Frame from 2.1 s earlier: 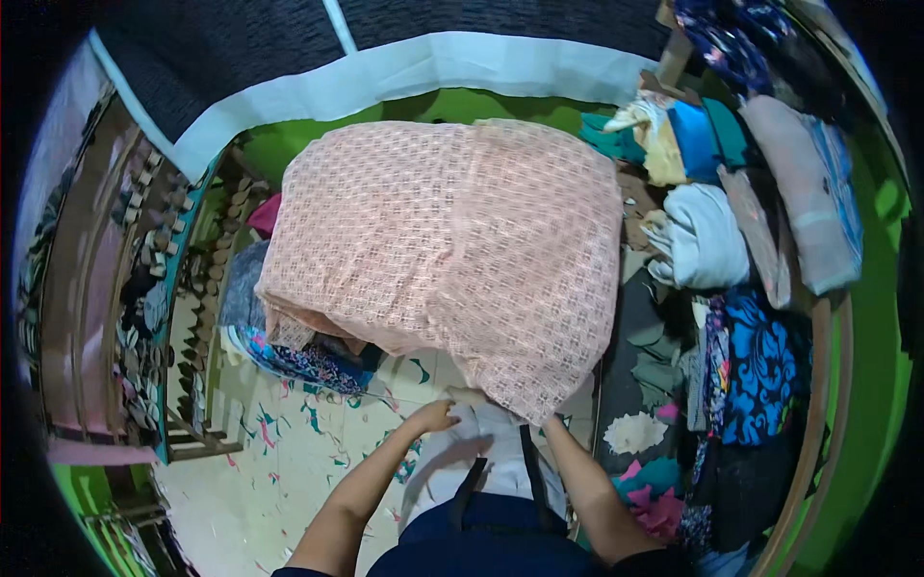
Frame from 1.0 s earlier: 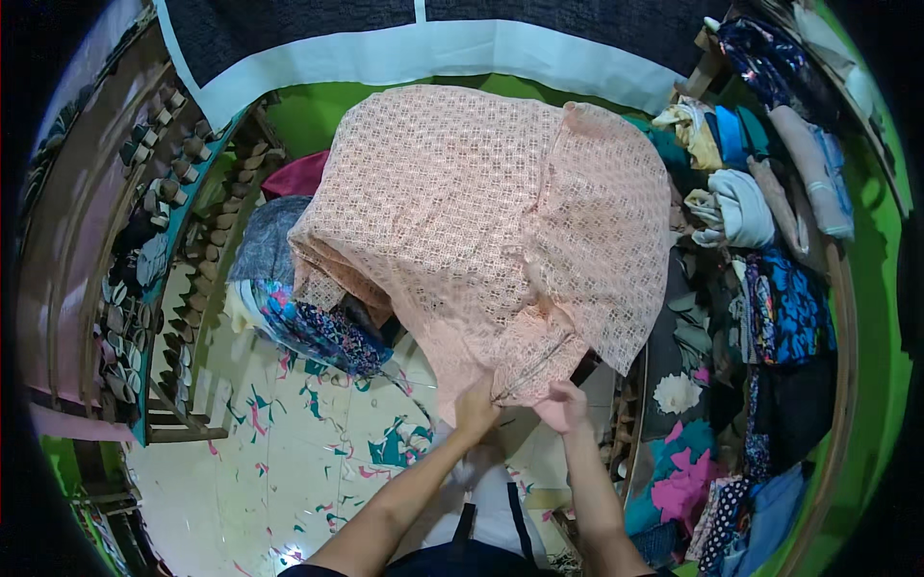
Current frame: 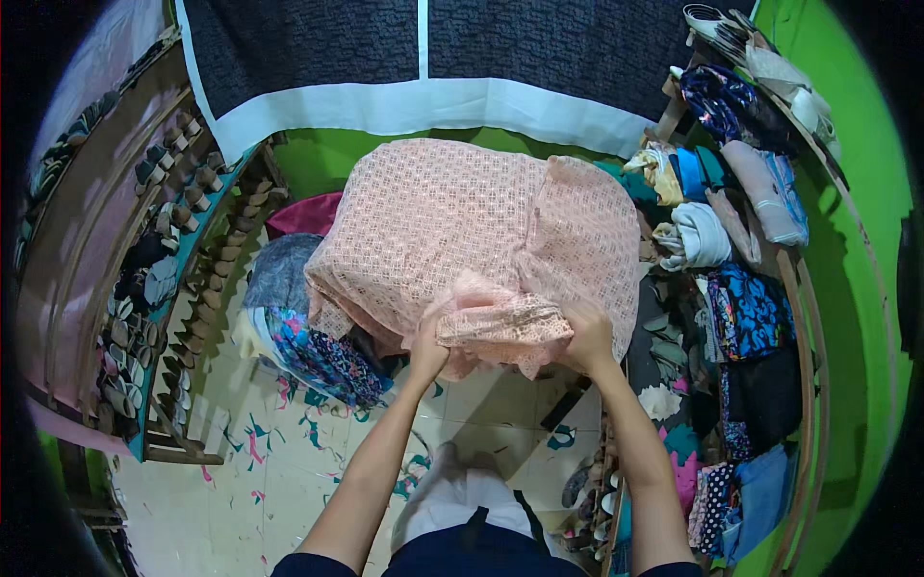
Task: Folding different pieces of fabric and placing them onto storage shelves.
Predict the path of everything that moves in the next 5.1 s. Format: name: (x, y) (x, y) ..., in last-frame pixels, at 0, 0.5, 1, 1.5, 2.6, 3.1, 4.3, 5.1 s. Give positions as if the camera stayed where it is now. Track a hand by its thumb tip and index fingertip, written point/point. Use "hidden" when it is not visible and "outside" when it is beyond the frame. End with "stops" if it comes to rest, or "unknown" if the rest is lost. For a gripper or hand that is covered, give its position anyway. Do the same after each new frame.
pink lace fabric: (476, 257) (483, 236) (503, 206) (497, 218) (461, 221) (462, 213) (455, 202) (473, 205)
left hand: (457, 332)/(443, 306) (476, 333)/(464, 304) (457, 150)/(446, 129) (478, 303)/(461, 276) (382, 310)/(380, 299) (380, 291)/(375, 280) (422, 260)/(415, 235) (399, 164)/(396, 161)
right hand: (553, 333)/(557, 297) (511, 302)/(496, 277) (587, 188)/(585, 179) (562, 204)/(565, 185) (523, 233)/(515, 228) (552, 217)/(550, 210) (515, 187)/(510, 179) (571, 188)/(574, 179)

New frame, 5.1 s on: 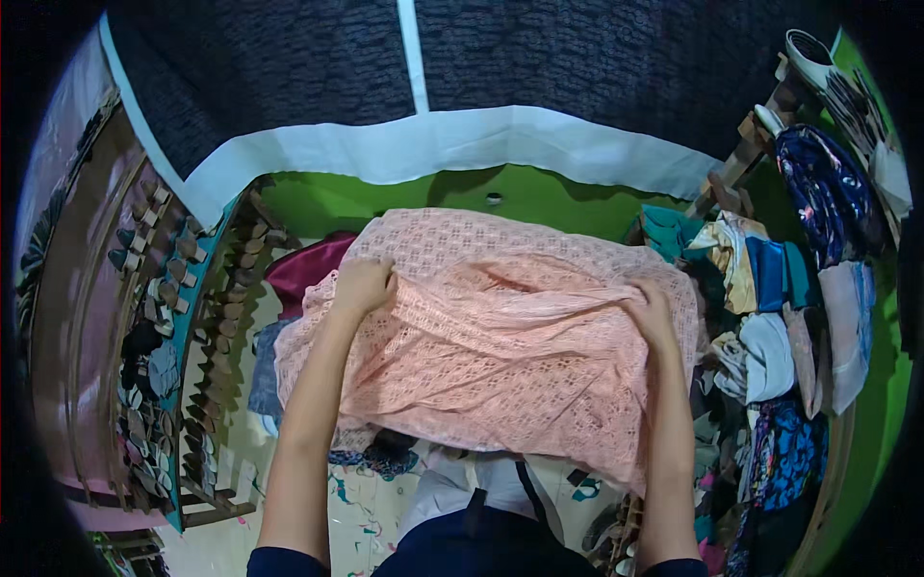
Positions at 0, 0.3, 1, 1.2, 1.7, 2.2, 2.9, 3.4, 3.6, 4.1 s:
pink lace fabric: (491, 339) (525, 331) (545, 330) (532, 337) (495, 335) (454, 335) (423, 332) (414, 337) (410, 346) (546, 345)
left hand: (386, 277)/(383, 269) (483, 323)/(480, 303) (448, 346)/(451, 322) (439, 345)/(451, 321) (457, 372)/(453, 344) (330, 418)/(322, 390) (299, 393)/(310, 389) (299, 366)/(316, 362) (269, 308)/(300, 296) (435, 322)/(408, 297)
right hand: (621, 301)/(626, 284) (598, 322)/(612, 285) (657, 360)/(636, 349) (604, 369)/(601, 356) (568, 345)/(575, 320) (347, 423)/(328, 399) (330, 399)/(314, 383) (348, 394)/(335, 369) (423, 389)/(422, 361) (520, 389)/(528, 374)

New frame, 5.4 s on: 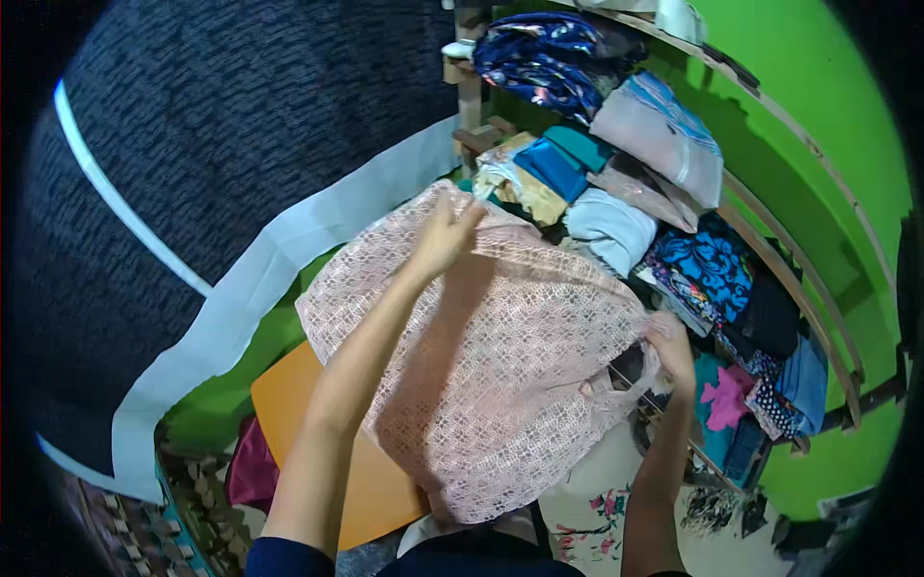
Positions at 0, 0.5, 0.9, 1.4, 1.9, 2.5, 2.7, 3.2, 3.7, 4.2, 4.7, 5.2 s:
pink lace fabric: (484, 346) (464, 345) (459, 361) (462, 378) (462, 382) (458, 393) (461, 389) (455, 369) (455, 358) (438, 365) (382, 374) (372, 384)
left hand: (485, 207)/(461, 204) (447, 387)/(443, 358) (450, 452)/(455, 428) (428, 459)/(411, 433) (395, 420)/(389, 420) (395, 433)/(375, 410) (414, 416)/(400, 389) (395, 300)/(378, 273) (395, 302)/(372, 283) (337, 363)/(319, 364) (311, 468)/(304, 476) (419, 490)/(389, 456)
right hand: (645, 333)/(647, 324) (548, 425)/(580, 399) (527, 463)/(545, 458) (496, 502)/(489, 498) (495, 526)/(487, 510) (525, 483)/(544, 459) (476, 436)/(484, 406) (441, 286)/(444, 255) (453, 284)/(458, 256) (438, 381)/(428, 345) (373, 390)/(349, 373) (442, 452)/(417, 428)

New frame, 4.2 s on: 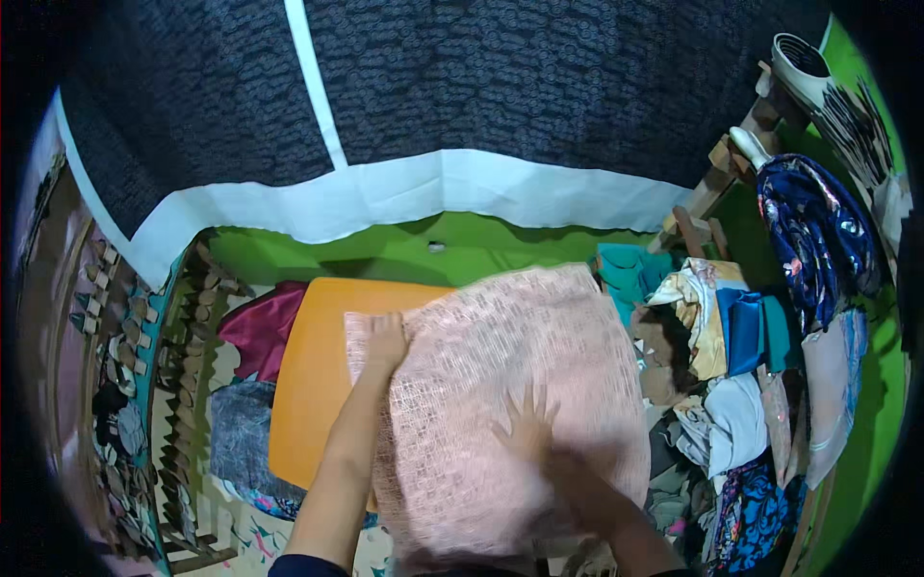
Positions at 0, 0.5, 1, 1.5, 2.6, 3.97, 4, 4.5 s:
pink lace fabric: (505, 411) (452, 380) (438, 390) (443, 387) (457, 419) (426, 398) stops
left hand: (420, 332)/(402, 317) (317, 396)/(304, 397) (393, 498)/(396, 458) (381, 473)/(386, 448) (441, 525)/(438, 503) (300, 445)/(327, 434) (305, 449)/(334, 436) (328, 463)/(339, 439)
right hand: (493, 425)/(512, 388) (432, 384)/(423, 352) (441, 486)/(441, 452) (510, 489)/(485, 463) (474, 445)/(472, 412) (566, 485)/(542, 478) (560, 493)/(536, 490) (558, 495)/(547, 482)

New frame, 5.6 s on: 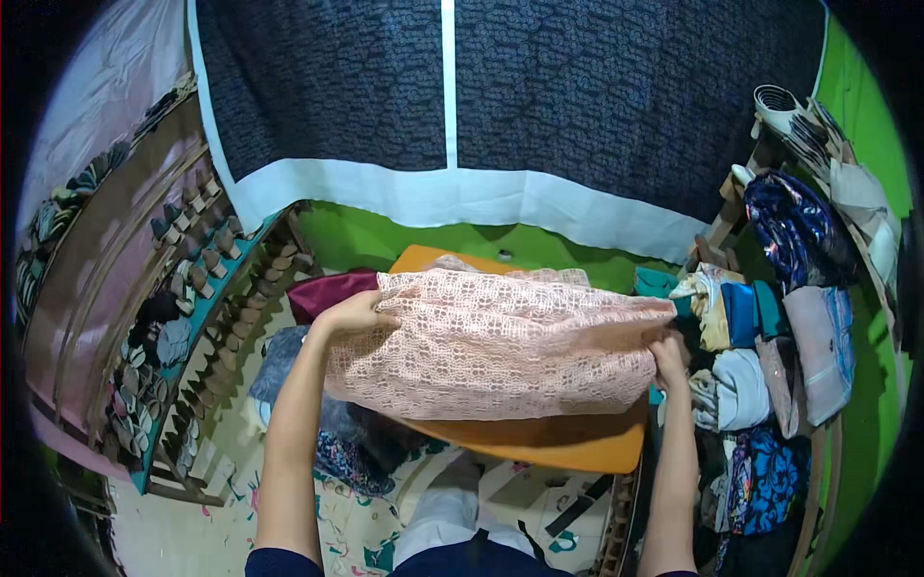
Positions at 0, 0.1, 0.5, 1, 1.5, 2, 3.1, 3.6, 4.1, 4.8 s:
pink lace fabric: (498, 343) (495, 328) (474, 314) (484, 307) (487, 320) (483, 332) (494, 346) (485, 338) (488, 339) (470, 335)
left hand: (397, 326)/(399, 299) (399, 305)/(400, 278) (422, 279)/(416, 259) (500, 340)/(504, 312) (496, 376)/(508, 347) (493, 391)/(503, 374) (501, 314)/(487, 295) (502, 294)/(486, 274) (463, 322)/(458, 297) (471, 388)/(468, 361)
right hand: (647, 341)/(644, 329) (632, 320)/(631, 312) (590, 318)/(597, 316) (515, 319)/(519, 297) (517, 330)/(525, 309) (515, 344)/(512, 317) (553, 318)/(542, 303) (538, 306)/(546, 282) (566, 329)/(570, 304) (507, 300)/(512, 285)

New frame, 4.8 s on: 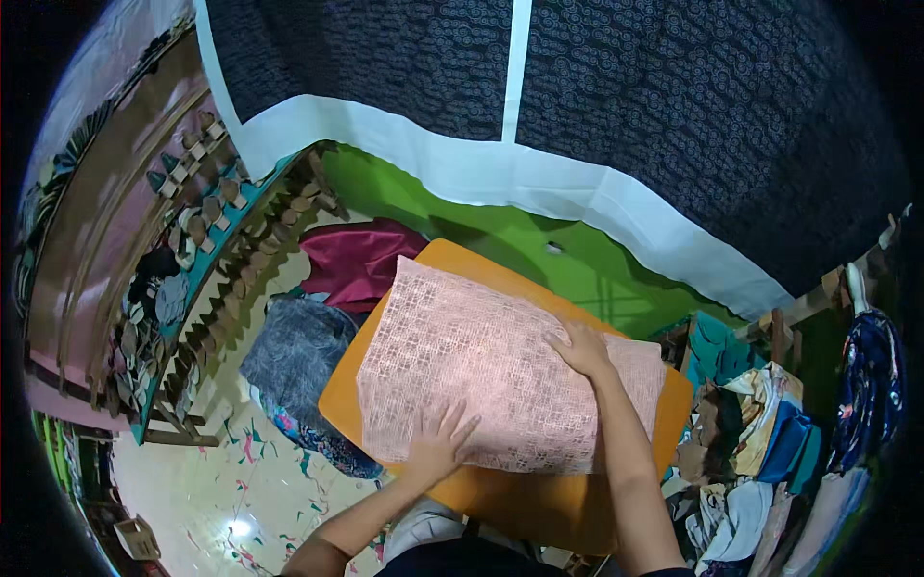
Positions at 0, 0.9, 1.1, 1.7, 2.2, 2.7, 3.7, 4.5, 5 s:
pink lace fabric: (494, 378) (512, 394) (512, 386) (509, 375) (513, 378) (597, 252) (526, 431) (564, 369) (527, 365)
left hand: (478, 445)/(482, 415) (475, 344)/(460, 334) (475, 342)/(469, 339) (472, 321)/(463, 312) (487, 362)/(472, 349) (511, 311)/(521, 267) (467, 458)/(493, 482) (491, 393)/(497, 374) (499, 384)/(503, 382)
right hand: (550, 341)/(562, 317) (563, 363)/(573, 345) (558, 365)/(576, 342) (569, 363)/(574, 352) (565, 385)/(556, 380) (630, 345)/(633, 316) (568, 491)/(554, 483) (612, 421)/(607, 401) (534, 401)/(559, 355)

